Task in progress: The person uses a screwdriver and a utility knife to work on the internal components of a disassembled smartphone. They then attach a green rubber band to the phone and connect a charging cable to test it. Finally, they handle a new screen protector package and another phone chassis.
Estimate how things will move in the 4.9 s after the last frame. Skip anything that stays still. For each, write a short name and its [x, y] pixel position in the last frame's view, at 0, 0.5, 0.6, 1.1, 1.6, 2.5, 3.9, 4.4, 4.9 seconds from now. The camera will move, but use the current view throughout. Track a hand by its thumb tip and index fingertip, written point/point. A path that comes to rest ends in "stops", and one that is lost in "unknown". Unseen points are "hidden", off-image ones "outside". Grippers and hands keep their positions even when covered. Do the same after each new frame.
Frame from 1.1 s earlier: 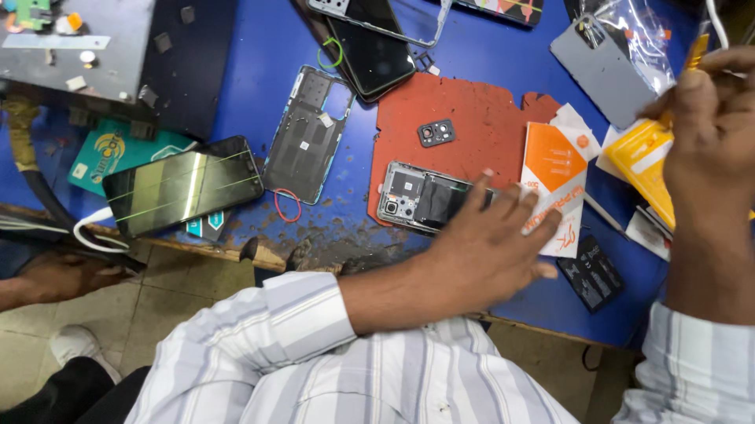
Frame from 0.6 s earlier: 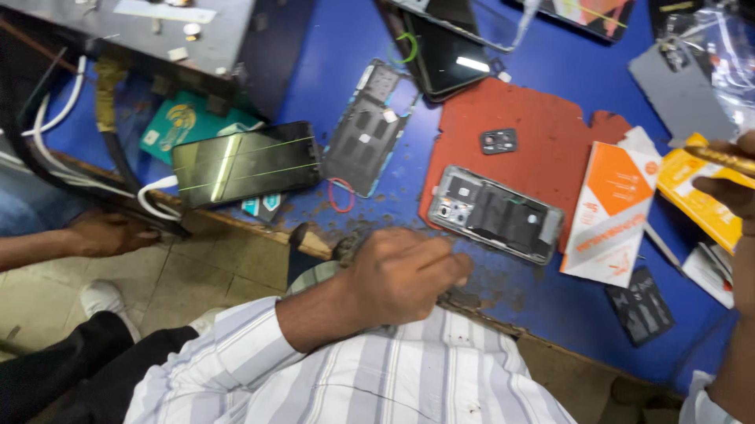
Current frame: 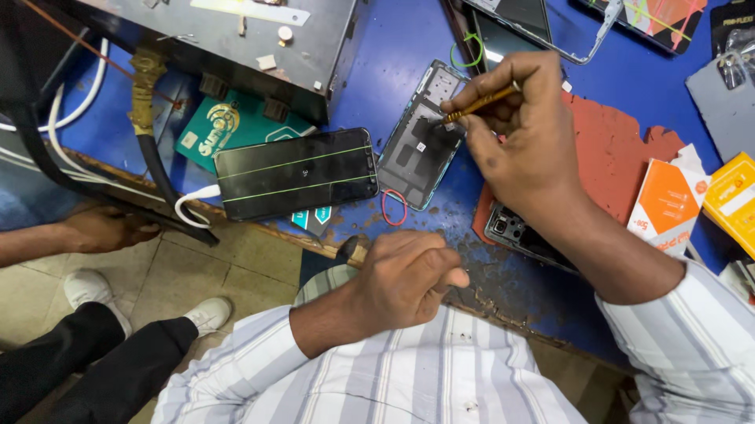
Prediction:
gold precision screwdriver: [481, 102] [562, 119] [530, 101] [537, 92] [600, 249] [597, 287] [602, 215] [600, 206] [614, 140]
left hand: [467, 270]/[451, 265] [471, 249]/[475, 235] [471, 244]/[476, 225] [470, 239]/[469, 203] [522, 267]/[525, 238] [523, 267]/[524, 255] [522, 273]/[529, 216] [524, 274]/[530, 219] [523, 270]/[529, 222]
right hand: [469, 112]/[502, 83] [538, 123]/[591, 105] [513, 110]/[558, 90] [514, 107]/[573, 71] [590, 255]/[641, 241] [568, 282]/[636, 280] [562, 205]/[599, 192] [560, 205]/[599, 191] [574, 148]/[631, 123]

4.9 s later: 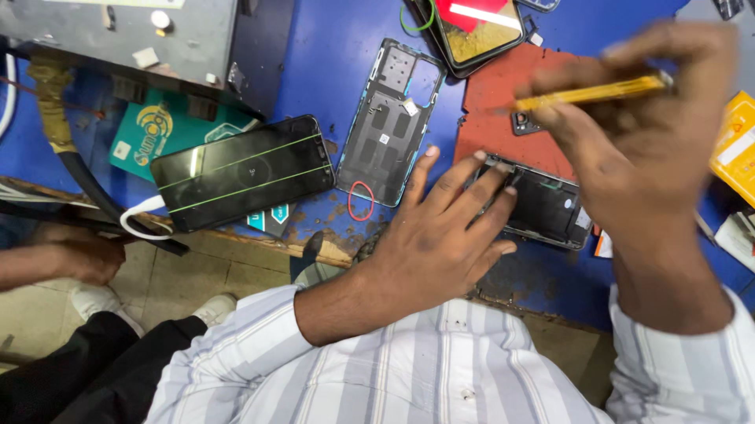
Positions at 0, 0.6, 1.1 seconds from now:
gold precision screwdriver: [584, 95] [460, 58] [555, 184]
left hand: [501, 248]/[503, 196] [476, 238]/[485, 221] [463, 203]/[456, 182]
right hand: [541, 110]/[600, 74] [443, 74]/[476, 26] [533, 189]/[600, 158]

